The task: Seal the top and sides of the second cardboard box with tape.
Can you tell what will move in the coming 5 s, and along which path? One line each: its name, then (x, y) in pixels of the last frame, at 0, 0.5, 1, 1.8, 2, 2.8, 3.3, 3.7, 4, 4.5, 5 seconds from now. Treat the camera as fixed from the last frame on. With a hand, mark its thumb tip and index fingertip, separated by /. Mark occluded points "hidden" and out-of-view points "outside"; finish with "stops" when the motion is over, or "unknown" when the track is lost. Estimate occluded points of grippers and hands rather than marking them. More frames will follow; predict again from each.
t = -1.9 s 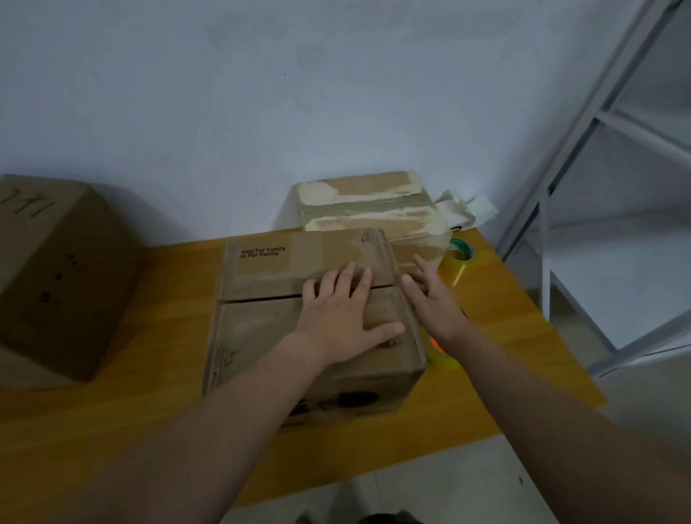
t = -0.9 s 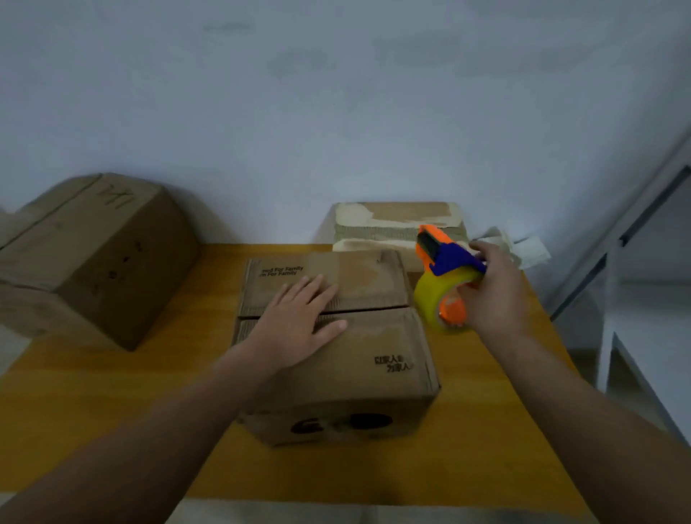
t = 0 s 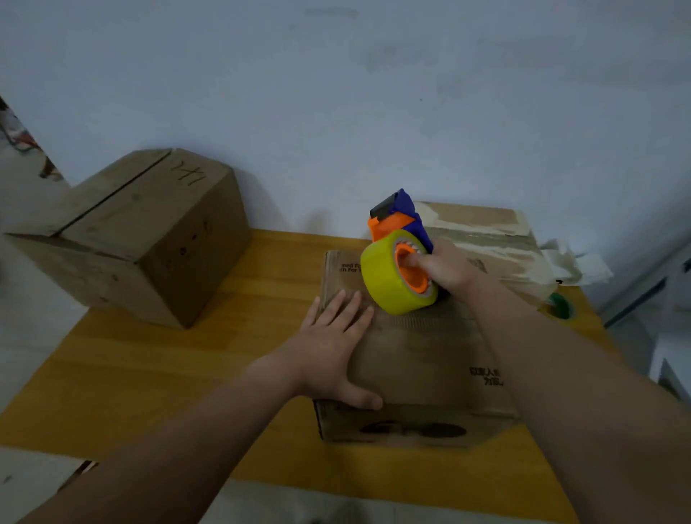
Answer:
brown cardboard box with printed slogan: (410, 351) (419, 348) (420, 351) (420, 351) (420, 351) (420, 351) (419, 350) (419, 343) (418, 342) (436, 338) (427, 336)
blue and orange tape dispenser with yellowish roll: (399, 257) (426, 279) (416, 284) (443, 301) (427, 298) (414, 308) (422, 304) (433, 286) (481, 292) (541, 302) (489, 299)
left hand: (380, 403)/(374, 300) (381, 383)/(374, 293) (336, 257)/(373, 285) (281, 273)/(284, 288) (294, 272)/(275, 298) (327, 292)/(301, 315) (367, 307)/(320, 273) (370, 337)/(363, 274) (365, 332)/(357, 271) (421, 331)/(388, 277) (437, 335)/(394, 277)
right hand: (397, 259)/(396, 253) (442, 284)/(431, 227) (440, 281)/(425, 230) (429, 296)/(415, 243) (414, 288)/(404, 241) (406, 296)/(394, 252) (406, 295)/(394, 250) (409, 288)/(395, 245) (451, 305)/(427, 251) (483, 267)/(490, 274) (424, 266)/(422, 237)

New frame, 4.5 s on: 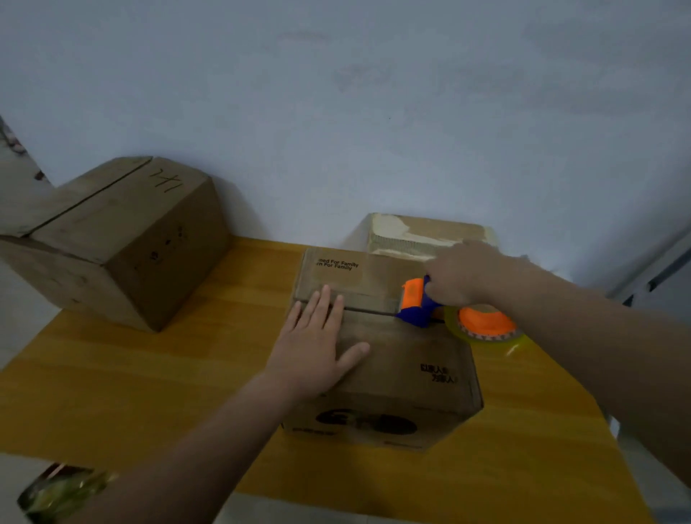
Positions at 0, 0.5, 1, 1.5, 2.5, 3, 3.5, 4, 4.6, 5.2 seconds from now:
brown cardboard box with printed slogan: (380, 346) (373, 344) (373, 344) (371, 347) (381, 349) (358, 339) (325, 334) (307, 321) (318, 323) (318, 325)
blue and orange tape dispenser with yellowish roll: (456, 311) (424, 313) (430, 310) (452, 314) (501, 327) (490, 329) (452, 324) (489, 334) (458, 352) (460, 374)
left hand: (365, 338)/(340, 285) (381, 342)/(347, 286) (384, 338)/(349, 284) (385, 339)/(349, 288) (373, 321)/(334, 279) (450, 369)/(404, 299) (435, 354)/(388, 292) (382, 335)/(370, 285) (393, 314)/(384, 278) (392, 316)/(378, 282)
right hand: (429, 278)/(438, 285) (382, 276)/(384, 248) (356, 278)/(374, 269) (419, 320)/(407, 272) (469, 323)/(451, 282) (458, 323)/(446, 279) (428, 319)/(420, 275) (470, 339)/(455, 284) (432, 348)/(419, 311) (441, 354)/(454, 340)

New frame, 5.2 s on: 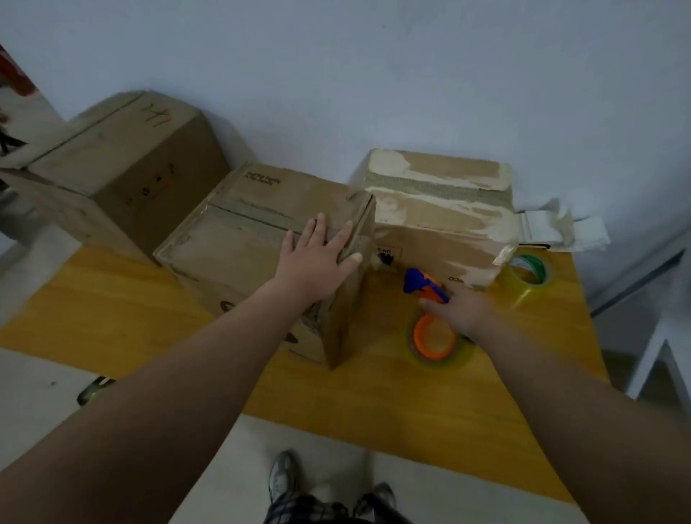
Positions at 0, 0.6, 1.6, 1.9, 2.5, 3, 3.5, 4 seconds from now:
brown cardboard box with printed slogan: (275, 257) (279, 261) (280, 261) (278, 265) (259, 269) (237, 265) (219, 251) (256, 214)
blue and orange tape dispenser with yellowish roll: (436, 319) (416, 361) stops
left hand: (359, 252)/(350, 217) (354, 272)/(349, 233) (343, 291)/(331, 238) (340, 288)/(331, 240) (262, 314)/(296, 281) (255, 230)/(248, 199) (231, 308)/(255, 249) (256, 254)/(277, 212)
right hand: (417, 297)/(439, 285) (396, 265)/(395, 269) (352, 278)/(368, 275) (334, 299)/(352, 264) (327, 228)/(333, 204) (264, 252)/(290, 225) (278, 244)/(290, 222) (375, 299)/(405, 281)

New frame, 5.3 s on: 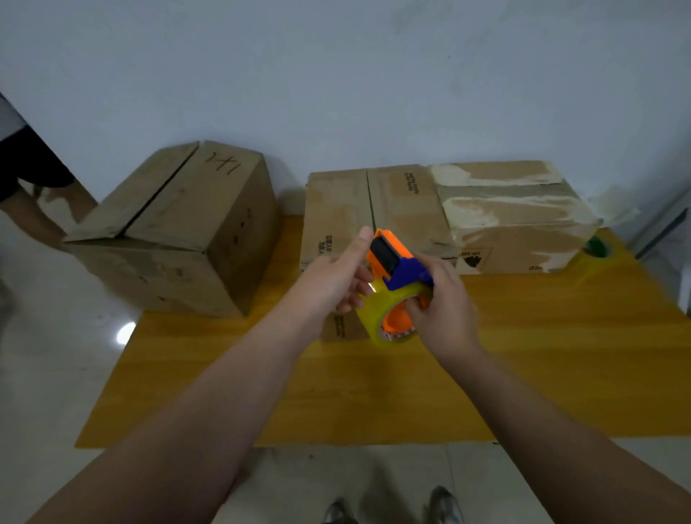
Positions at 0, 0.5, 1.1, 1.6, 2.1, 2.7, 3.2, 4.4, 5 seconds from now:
blue and orange tape dispenser with yellowish roll: (393, 292) (356, 296) (348, 290) (348, 291) (361, 261) (356, 262) stops
left hand: (370, 228)/(376, 280) (328, 248)/(330, 263) (314, 255)/(309, 265) (306, 267)/(304, 273) (276, 251)/(268, 274) (276, 268)/(271, 282) (302, 277)/(299, 305) (320, 287)/(322, 237) (318, 292)/(314, 247)
right hand: (409, 295)/(411, 252) (375, 305)/(378, 243) (358, 302)/(349, 239) (347, 315)/(336, 244) (352, 266)/(329, 222) (337, 268)/(317, 236) (339, 270)/(319, 236) (340, 270)/(322, 236) (339, 278)/(321, 235)

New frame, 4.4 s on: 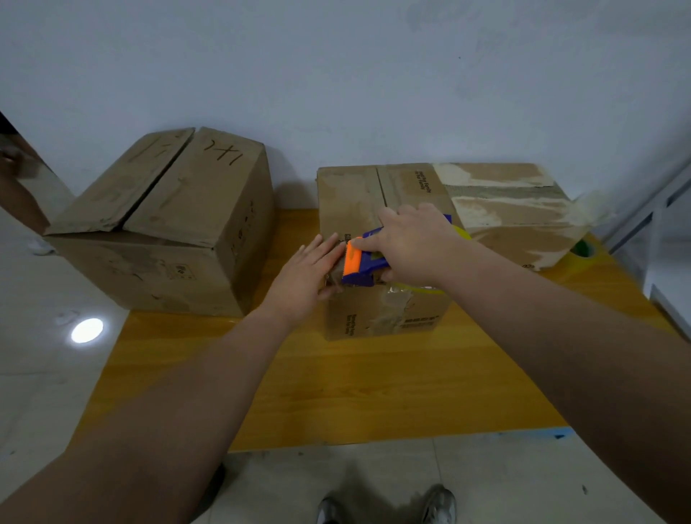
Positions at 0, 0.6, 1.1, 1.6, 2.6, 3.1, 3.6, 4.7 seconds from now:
brown cardboard box with printed slogan: (384, 246) (389, 247) (397, 246) (401, 246) (411, 246) (406, 247) (396, 244) (402, 238)
blue and orange tape dispenser with yellowish roll: (387, 265) (391, 266) (503, 256) (521, 257) (612, 246) (606, 248) (599, 260) (555, 283)
left hand: (340, 287)/(343, 235) (340, 291)/(337, 245) (342, 289)/(338, 245) (364, 286)/(348, 242) (407, 292)/(396, 243) (475, 293)/(445, 239) (437, 288)/(439, 241) (446, 277)/(445, 240)
right hand: (370, 269)/(350, 234) (369, 278)/(348, 234) (452, 271)/(420, 233) (448, 263)/(422, 244) (511, 261)/(482, 227) (506, 259)/(479, 232) (490, 272)/(466, 233) (480, 289)/(467, 274)

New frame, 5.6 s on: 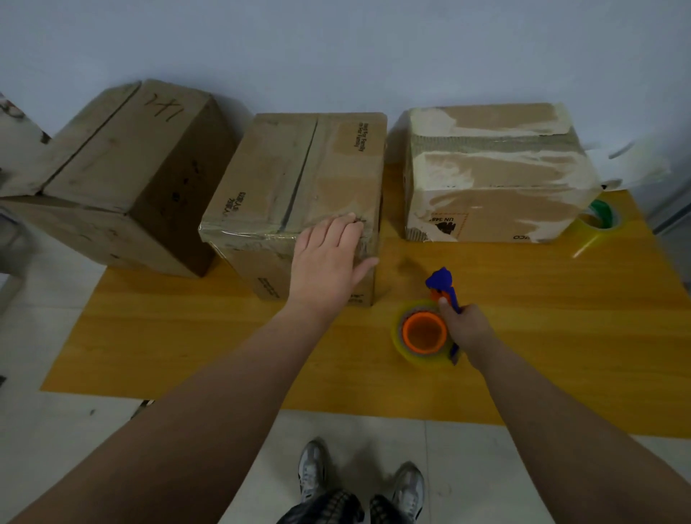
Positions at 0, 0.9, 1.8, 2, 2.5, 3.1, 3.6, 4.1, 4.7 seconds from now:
brown cardboard box with printed slogan: (302, 205) (299, 205) (296, 208) (294, 210) (291, 210) (291, 210) (292, 209) (294, 209) (289, 211)
blue and orange tape dispenser with yellowish roll: (430, 322) (405, 338) stops
left hand: (373, 259)/(353, 230) (361, 270)/(356, 217) (333, 269)/(335, 217) (332, 268)/(336, 214) (333, 262)/(338, 211) (333, 265)/(339, 211) (332, 262)/(339, 209) (330, 264)/(340, 211) (309, 261)/(313, 208)
right hand: (439, 298)/(455, 321) (396, 257)/(416, 253) (347, 298)/(368, 247) (339, 288)/(378, 233) (368, 261)/(372, 277) (352, 252)/(384, 265) (350, 259)/(382, 272) (352, 268)/(371, 268) (344, 256)/(344, 208)

